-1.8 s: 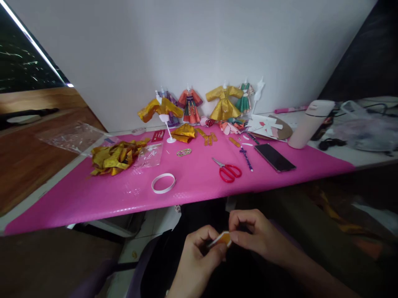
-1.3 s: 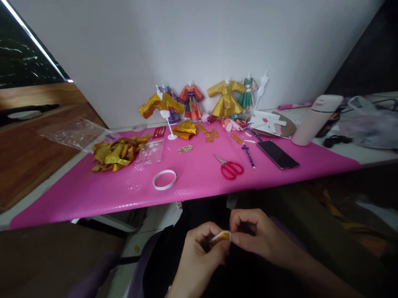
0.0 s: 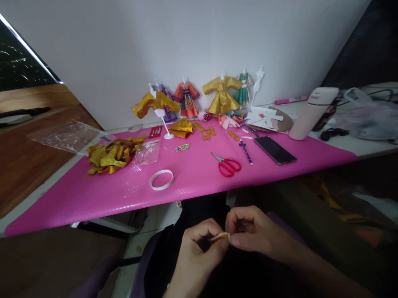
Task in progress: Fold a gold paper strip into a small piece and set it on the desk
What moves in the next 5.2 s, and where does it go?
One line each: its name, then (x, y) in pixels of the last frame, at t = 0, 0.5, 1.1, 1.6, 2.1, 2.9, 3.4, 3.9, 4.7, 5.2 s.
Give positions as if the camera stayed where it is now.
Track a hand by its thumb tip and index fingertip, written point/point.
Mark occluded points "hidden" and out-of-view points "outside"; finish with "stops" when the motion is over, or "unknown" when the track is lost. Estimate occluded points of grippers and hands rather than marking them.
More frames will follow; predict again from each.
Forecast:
gold paper strip with white taped edges: (222, 237) (224, 241) (227, 243) (226, 244) (227, 245) (226, 241) (228, 244) (228, 244) (218, 228) (215, 219)
short white tape backing scrap: hidden hidden hidden hidden hidden hidden hidden hidden (234, 231) (214, 238)
left hand: (229, 241)/(223, 254) (230, 247)/(226, 257) (233, 249)/(227, 259) (230, 250)/(226, 261) (233, 250)/(228, 263) (225, 241)/(225, 255) (225, 240)/(228, 257) (227, 243)/(229, 260) (224, 230)/(222, 241) (215, 217)/(224, 219)
right hand: (228, 244)/(232, 241) (228, 251)/(234, 245) (231, 253)/(235, 248) (231, 255)/(235, 250) (229, 253)/(234, 250) (241, 238)/(235, 252) (243, 238)/(245, 259) (245, 239)/(247, 258) (240, 230)/(239, 238) (220, 238)/(222, 248)

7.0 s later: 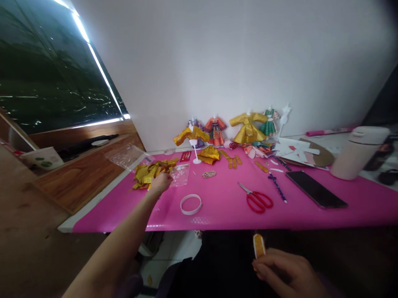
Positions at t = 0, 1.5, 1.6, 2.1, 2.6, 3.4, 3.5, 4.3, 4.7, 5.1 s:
gold paper strip with white taped edges: (259, 248) (257, 255) (254, 257) (264, 273) (263, 266) (264, 269) (265, 270) (265, 270) stops
left hand: (174, 179)/(171, 175) (259, 258)/(252, 267) (258, 258)/(251, 266) (268, 273)/(262, 282) (274, 282)/(269, 293) (281, 286)/outside (281, 287)/outside (281, 290)/outside (284, 293)/outside (285, 294)/outside
right hand: (258, 266)/(255, 277) (270, 286)/(263, 293) (273, 282)/(271, 282) (270, 277)/(278, 288) (274, 281)/(278, 286) (271, 285)/(276, 284) (271, 287)/(276, 284) (272, 289)/(275, 286) (273, 292)/(277, 289) (273, 294)/(278, 290)

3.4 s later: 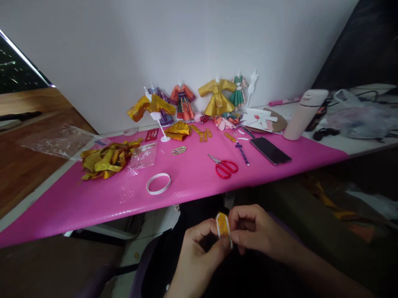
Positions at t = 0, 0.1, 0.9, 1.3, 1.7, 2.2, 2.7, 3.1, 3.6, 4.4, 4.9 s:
long white tape backing strip: (229, 230) (229, 230) (229, 231) (230, 232) (230, 232) (229, 233) (225, 229) (225, 227) (227, 232) (229, 237) (232, 240)
left hand: (236, 239)/(231, 251) (235, 239)/(231, 251) (236, 241)/(231, 250) (237, 244)/(231, 253) (238, 244)/(233, 255) (238, 246)/(234, 257) (228, 236)/(226, 246) (226, 234)/(225, 247) (224, 238)/(225, 252) (231, 244)/(228, 255) (233, 249)/(231, 260)
right hand: (228, 239)/(232, 237) (228, 241)/(233, 237) (227, 244)/(231, 239) (228, 246)/(233, 241) (228, 247)/(233, 242) (229, 249)/(234, 243) (231, 231)/(237, 228) (237, 236)/(230, 243) (236, 238)/(233, 247) (240, 240)/(239, 252) (241, 238)/(238, 247)

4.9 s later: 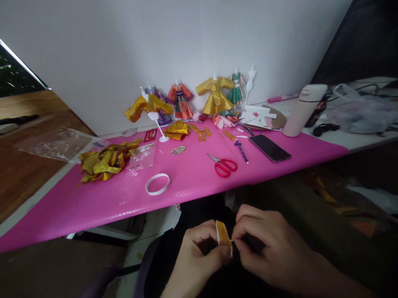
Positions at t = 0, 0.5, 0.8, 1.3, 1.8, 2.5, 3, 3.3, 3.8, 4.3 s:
gold paper strip with white taped edges: (223, 236) (222, 239) (222, 240) (220, 238) (221, 237) (208, 218) (218, 217) (219, 214) (219, 212) (219, 211)
long white tape backing strip: (231, 240) (230, 238) (230, 236) (228, 223) (228, 215) (214, 251) (215, 235) (217, 232) (200, 218) hidden
left hand: (233, 249)/(231, 260) (230, 253)/(228, 261) (228, 255)/(227, 261) (226, 250)/(226, 256) (232, 250)/(228, 258) (217, 225)/(217, 233) (205, 220)/(209, 235) (211, 233)/(209, 236) (191, 215)/(190, 226) (127, 164)/(123, 161)
right hand: (241, 238)/(238, 247) (240, 235)/(238, 243) (241, 233)/(239, 241) (236, 219)/(238, 225) (237, 214)/(239, 219) (227, 243)/(226, 252) (228, 229)/(227, 240) (229, 225)/(228, 236) (228, 225)/(222, 234) (227, 223)/(222, 231)

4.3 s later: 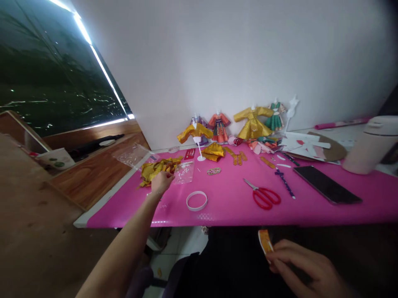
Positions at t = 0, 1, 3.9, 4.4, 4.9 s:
gold paper strip with white taped edges: (266, 243) (276, 237) (280, 240) (278, 245) (261, 250)
right hand: (276, 260)/(270, 267) (286, 246)/(278, 255) (290, 250)/(282, 258) (291, 261)/(281, 267) (284, 281)/(278, 287)

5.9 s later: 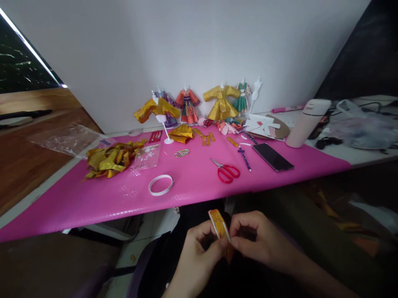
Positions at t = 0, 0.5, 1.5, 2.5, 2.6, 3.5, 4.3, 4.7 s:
gold paper strip with white taped edges: (221, 231) (222, 232) (223, 235) (222, 236) (222, 236) (224, 237) (226, 243) (226, 244)
left hand: (231, 239)/(232, 247) (232, 244)/(235, 245) (234, 248)/(237, 248) (236, 249)/(238, 247) (236, 249)/(238, 248) (237, 248)/(239, 248) (244, 258)/(246, 254) (244, 261)/(246, 258)
right hand: (232, 242)/(233, 248) (234, 243)/(235, 248) (232, 244)/(234, 247) (231, 252)/(234, 247) (232, 251)/(234, 248) (231, 248)/(235, 248) (230, 257)/(236, 252) (229, 258)/(235, 256)

